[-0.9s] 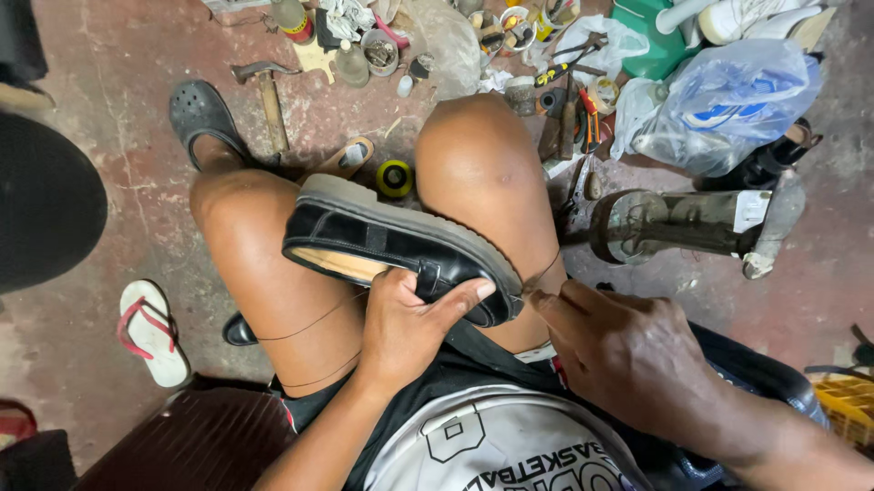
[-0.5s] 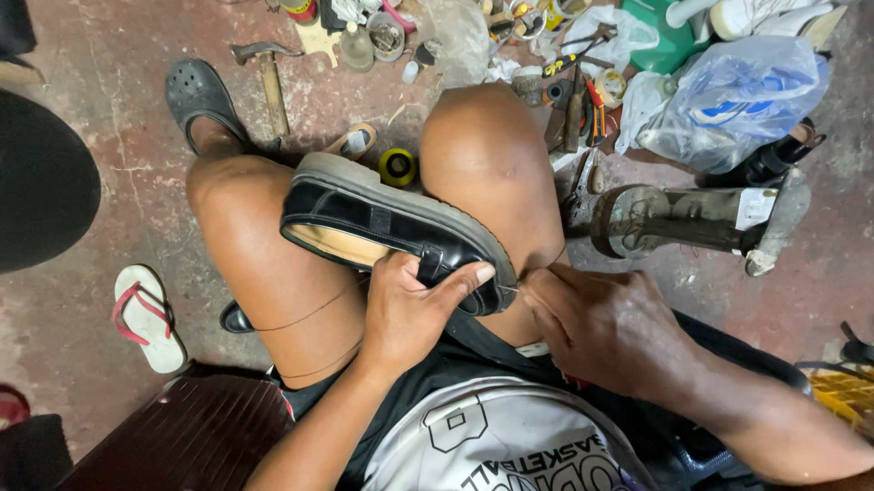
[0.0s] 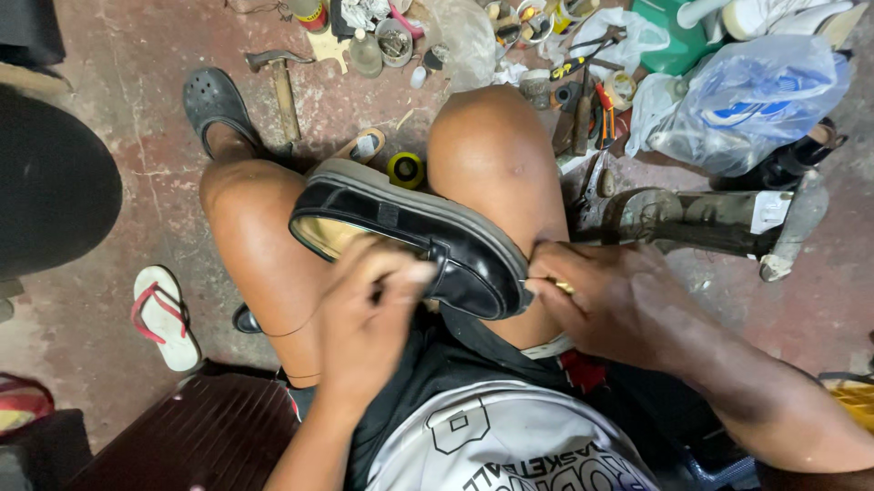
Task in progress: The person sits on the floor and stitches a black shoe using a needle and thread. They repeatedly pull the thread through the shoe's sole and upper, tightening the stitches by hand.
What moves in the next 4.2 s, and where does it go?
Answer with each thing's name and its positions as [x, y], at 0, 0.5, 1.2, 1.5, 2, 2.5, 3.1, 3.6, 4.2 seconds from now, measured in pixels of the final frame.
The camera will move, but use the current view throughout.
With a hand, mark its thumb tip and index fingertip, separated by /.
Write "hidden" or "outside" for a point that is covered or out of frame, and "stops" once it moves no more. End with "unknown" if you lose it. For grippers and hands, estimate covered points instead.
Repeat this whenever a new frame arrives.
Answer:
black leather loafer with grey sole: [412, 240] [425, 249] [421, 251] [414, 249] [425, 254] [432, 257] [418, 269] [418, 276] [418, 276]
stitching awl needle: [552, 284] [572, 260] [563, 275] [525, 277] [531, 281] [606, 269] [570, 337] [545, 372] [571, 320]
black thread: [295, 327] [274, 328] [276, 335] [315, 347] [321, 354] [300, 316] [501, 345] [495, 373] [518, 383]
left hand: [412, 273]/[402, 272] [392, 329]/[371, 295] [426, 282]/[429, 279] [426, 289]/[437, 288] [425, 293]/[441, 289] [424, 279]/[434, 280] [508, 374]/[476, 339] [450, 367]/[447, 348] [502, 382]/[458, 299]
right hand: [538, 288]/[543, 275] [556, 270]/[563, 257] [556, 285]/[548, 272] [535, 288]/[534, 275] [559, 309]/[546, 286] [562, 292]/[627, 254] [534, 358]/[571, 325] [508, 441]/[502, 350] [531, 342]/[524, 334]

